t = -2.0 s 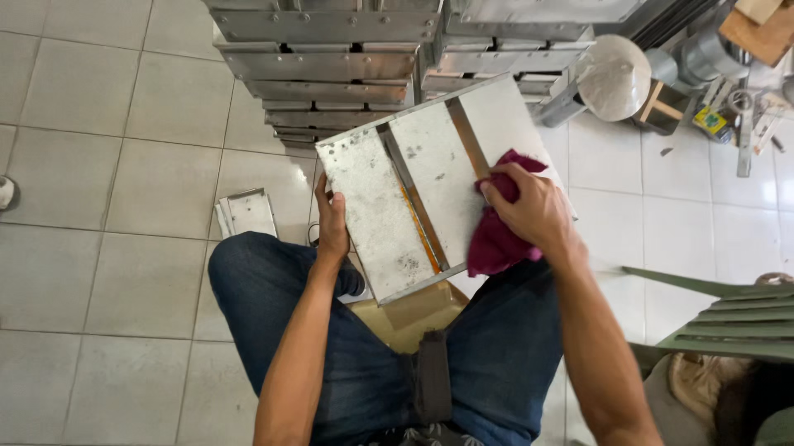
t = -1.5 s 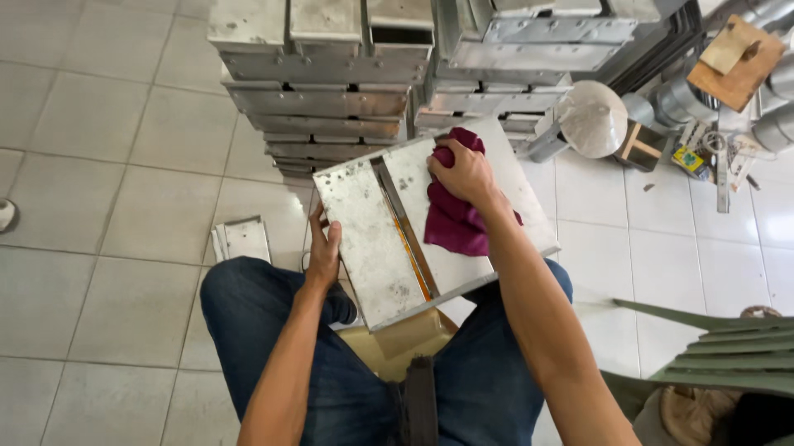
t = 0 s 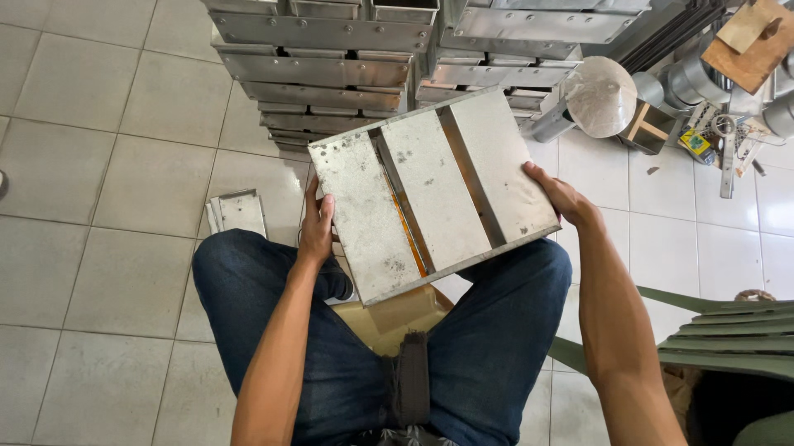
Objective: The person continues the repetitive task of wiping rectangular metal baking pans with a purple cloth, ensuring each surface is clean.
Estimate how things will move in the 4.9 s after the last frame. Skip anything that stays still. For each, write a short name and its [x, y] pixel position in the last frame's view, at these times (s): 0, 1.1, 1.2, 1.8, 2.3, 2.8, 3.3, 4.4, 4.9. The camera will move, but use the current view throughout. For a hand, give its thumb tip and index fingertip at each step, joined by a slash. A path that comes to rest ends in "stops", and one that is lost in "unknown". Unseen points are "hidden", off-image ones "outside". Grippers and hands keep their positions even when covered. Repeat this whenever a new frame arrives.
purple cloth: hidden [561, 226] [560, 230] [547, 250] [563, 308] [556, 341] hidden hidden hidden
three-section metal baking pan: [432, 192] [435, 214] [422, 214] [420, 205] [488, 229] [474, 255] [478, 259] [413, 264] [384, 180]
orange plastic crate: [409, 238] [409, 238] [409, 238] [409, 238] [409, 238] [454, 254] [413, 322] [367, 291] [341, 196]
beige plastic stool: [395, 320] [395, 320] [395, 320] [420, 390] outside stops
left hand: [328, 200]/[315, 183] [366, 287]/[360, 289] [392, 294]/[384, 297] [391, 386]/[375, 396] [420, 372]/[407, 356] [434, 298]/[412, 277] [382, 342]/[376, 325] [371, 329]/[354, 319] [338, 247]/[307, 233]
right hand: [525, 167]/[532, 203] [533, 193]/[534, 211] [526, 196]/[523, 200] [527, 211]/[522, 239] [571, 263]/[556, 249] [559, 294]/[532, 291] [584, 307]/[551, 292] [512, 310]/[505, 324] [458, 190]/[465, 201]

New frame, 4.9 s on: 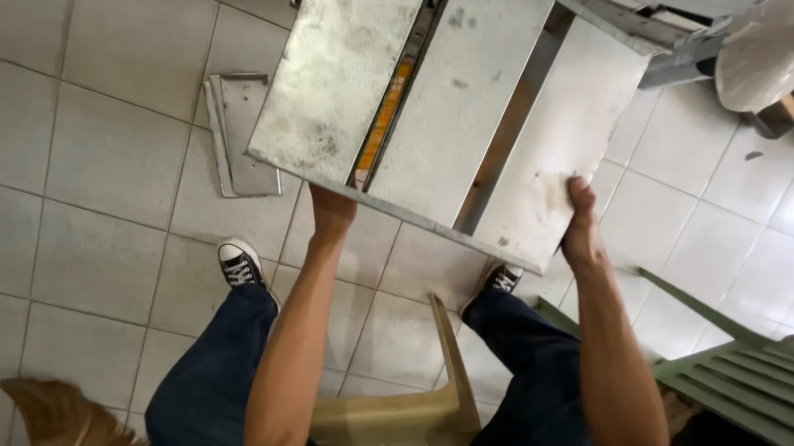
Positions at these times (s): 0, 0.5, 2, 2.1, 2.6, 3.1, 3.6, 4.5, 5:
purple cloth: hidden hidden [561, 257] [557, 248] [532, 187] [484, 73] outside [88, 176] [75, 165]
three-section metal baking pan: [453, 111] [456, 101] [444, 110] [441, 126] [554, 47] outside outside [121, 204] [170, 208]
orange plastic crate: [385, 118] [390, 132] [375, 160] [369, 147] [355, 155] [402, 121] stops
beige plastic stool: [391, 415] [396, 404] [403, 259] stops
left hand: [366, 180]/[330, 153] [427, 377]/[394, 383] [351, 182]/[338, 177] [345, 194]/[340, 196] [314, 209]/[305, 151] outside outside [103, 269]/[94, 284] [176, 275]/[167, 288]
right hand: [564, 163]/[554, 168] [584, 196]/[546, 182] [558, 198]/[538, 180] [553, 198]/[542, 182] [698, 205]/[643, 160] outside [57, 175]/outside [70, 161]/[82, 139] [89, 152]/[89, 126]

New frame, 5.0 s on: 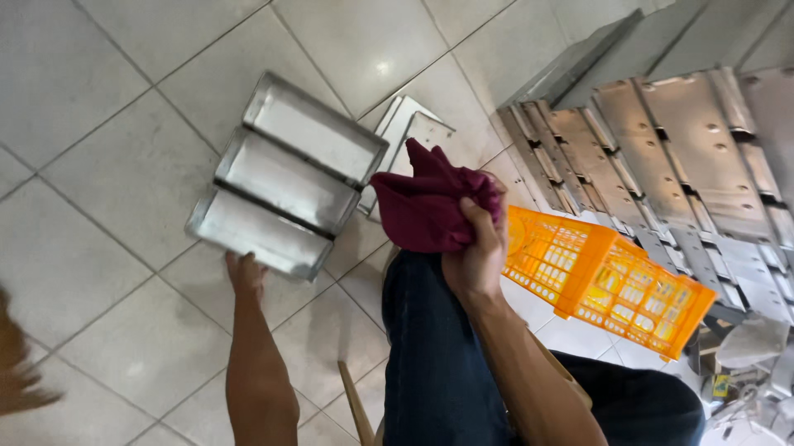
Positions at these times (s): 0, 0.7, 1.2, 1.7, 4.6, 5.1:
purple cloth: [429, 202] [643, 292] [666, 297] [652, 290] hidden hidden
three-section metal baking pan: [288, 177] [305, 178] stops
bunch of flat metal lids: [409, 139] [409, 139] [412, 162] [430, 171] [237, 227] [261, 203]
left hand: [261, 248]/[230, 249] [430, 176]/[417, 164] [413, 152]/[388, 110] [435, 152]/[413, 127] [231, 254]/[202, 255] [287, 215]/[240, 222]
right hand: [463, 208]/[481, 190] [677, 343]/[700, 328] [727, 333]/[731, 348] [706, 340]/[711, 333] unknown

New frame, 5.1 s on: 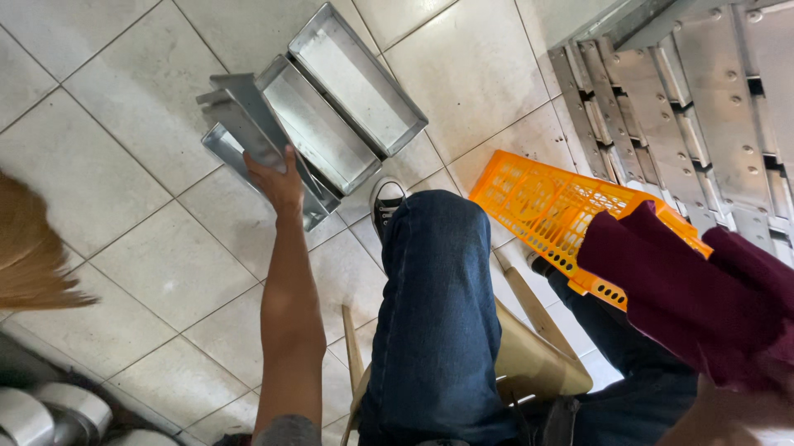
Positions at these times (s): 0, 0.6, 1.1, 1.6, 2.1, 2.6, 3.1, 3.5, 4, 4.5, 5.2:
purple cloth: hidden [674, 285] [659, 280] [644, 268] [655, 281] outside outside outside [744, 384] [734, 374] [721, 378]
three-section metal baking pan: [318, 124] [318, 124] [318, 124] [354, 104] [426, 63] [454, 75] stops
bunch of flat metal lids: [263, 136] [248, 156] [233, 167] [276, 131] [342, 68] [386, 81] stops
orange plastic crate: [564, 221] [564, 221] [564, 221] [564, 221] [564, 221] [564, 221] [602, 243] [604, 231] [608, 239] [636, 248] [670, 290]
left hand: [291, 152]/[242, 155] [266, 170]/[249, 164] [304, 208]/[256, 212] [331, 194]/[304, 184] [368, 148]/[348, 134] [366, 136]/[365, 108] [642, 362]/[751, 340] [628, 306]/[704, 346] [617, 340]/[670, 332] [600, 332]/[642, 333] [659, 346]/[677, 337]

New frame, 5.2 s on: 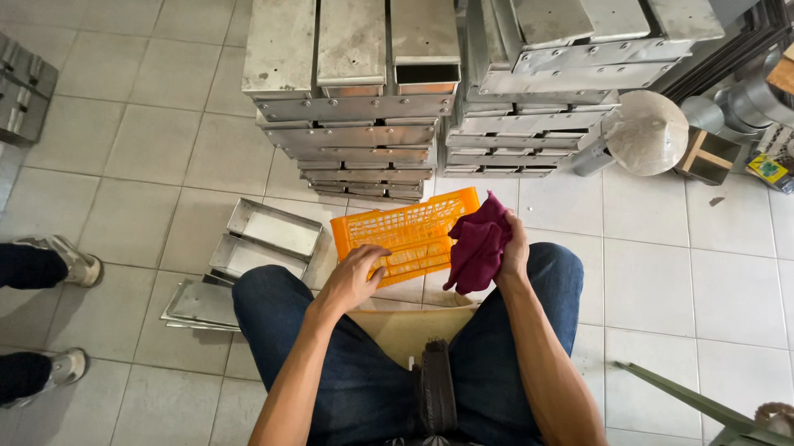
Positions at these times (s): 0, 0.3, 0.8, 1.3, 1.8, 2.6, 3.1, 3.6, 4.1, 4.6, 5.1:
purple cloth: [479, 245] [473, 252] [468, 253] [465, 132] [458, 113] [442, 118] [454, 127] [450, 127] [448, 128] [447, 122] [417, 130]
three-section metal baking pan with lids: [351, 50] [351, 50] [351, 50] [351, 50] [351, 50] [351, 50] [351, 50] [361, 58] [358, 62] [356, 69] [338, 69]
flat metal sliding lid: [424, 30] [424, 30] [424, 30] [424, 30] [424, 30] [424, 30] [424, 30] [430, 37] [429, 42] [426, 47] [407, 54]
left hand: [386, 276]/[393, 261] [372, 263]/[380, 252] [405, 286]/[411, 273] [243, 107]/[231, 102] [296, 92]/[287, 79] [400, 81]/[392, 49] [380, 74]/[384, 36] [426, 95]/[379, 48] [425, 111]/[413, 102] [422, 97]/[424, 100] [382, 113]/[382, 129]
right hand: [511, 217]/[501, 222] [492, 218]/[487, 219] [483, 223]/[480, 224] [474, 84]/[482, 77] [465, 65]/[474, 56] [428, 82]/[432, 69] [436, 91]/[443, 73] [431, 101]/[438, 87] [437, 94]/[436, 83] [434, 92]/[432, 83] [397, 111]/[397, 102]

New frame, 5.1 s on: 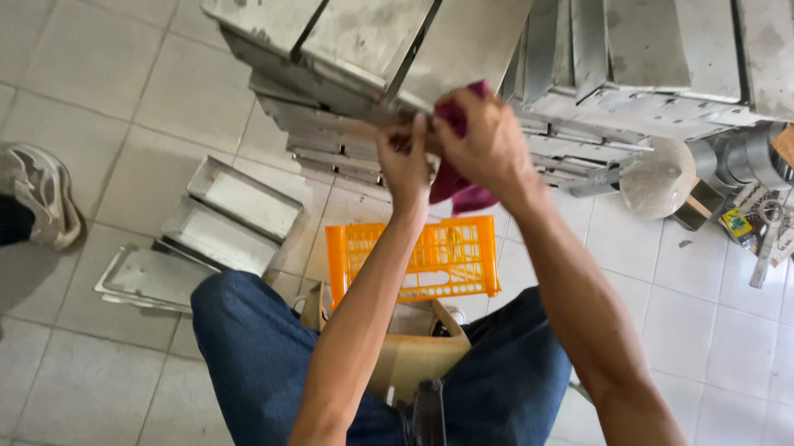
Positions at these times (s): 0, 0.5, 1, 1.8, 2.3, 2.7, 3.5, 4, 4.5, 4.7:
purple cloth: [459, 155] [403, 178] [403, 188] [427, 180] [466, 137] [497, 102] [534, 260] [467, 391] [468, 378] [519, 345]
three-section metal baking pan with lids: [372, 47] [348, 56] [343, 55] [351, 52] [340, 52] [339, 53] [362, 48] [377, 148] stops
flat metal sliding lid: [465, 52] [435, 69] [429, 72] [457, 49] outside outside [578, 136] [457, 256] [405, 335] [415, 290]
left hand: [418, 120]/[410, 134] [372, 151]/[346, 164] [353, 145]/[351, 156] [357, 133]/[348, 149] [341, 146]/[337, 156] [329, 158]/[330, 170] [357, 172]/[331, 168] [387, 400]/[386, 358] [364, 353]/[356, 326] [348, 292]/[345, 283]
right hand: [441, 126]/[443, 113] [376, 160]/[388, 139] [384, 172]/[391, 142] [416, 137]/[431, 123] [454, 68]/[469, 51] [497, 23]/[513, 1] [508, 286]/[509, 269] [455, 408]/[443, 392] [488, 360]/[496, 345] [579, 336]/[559, 311]

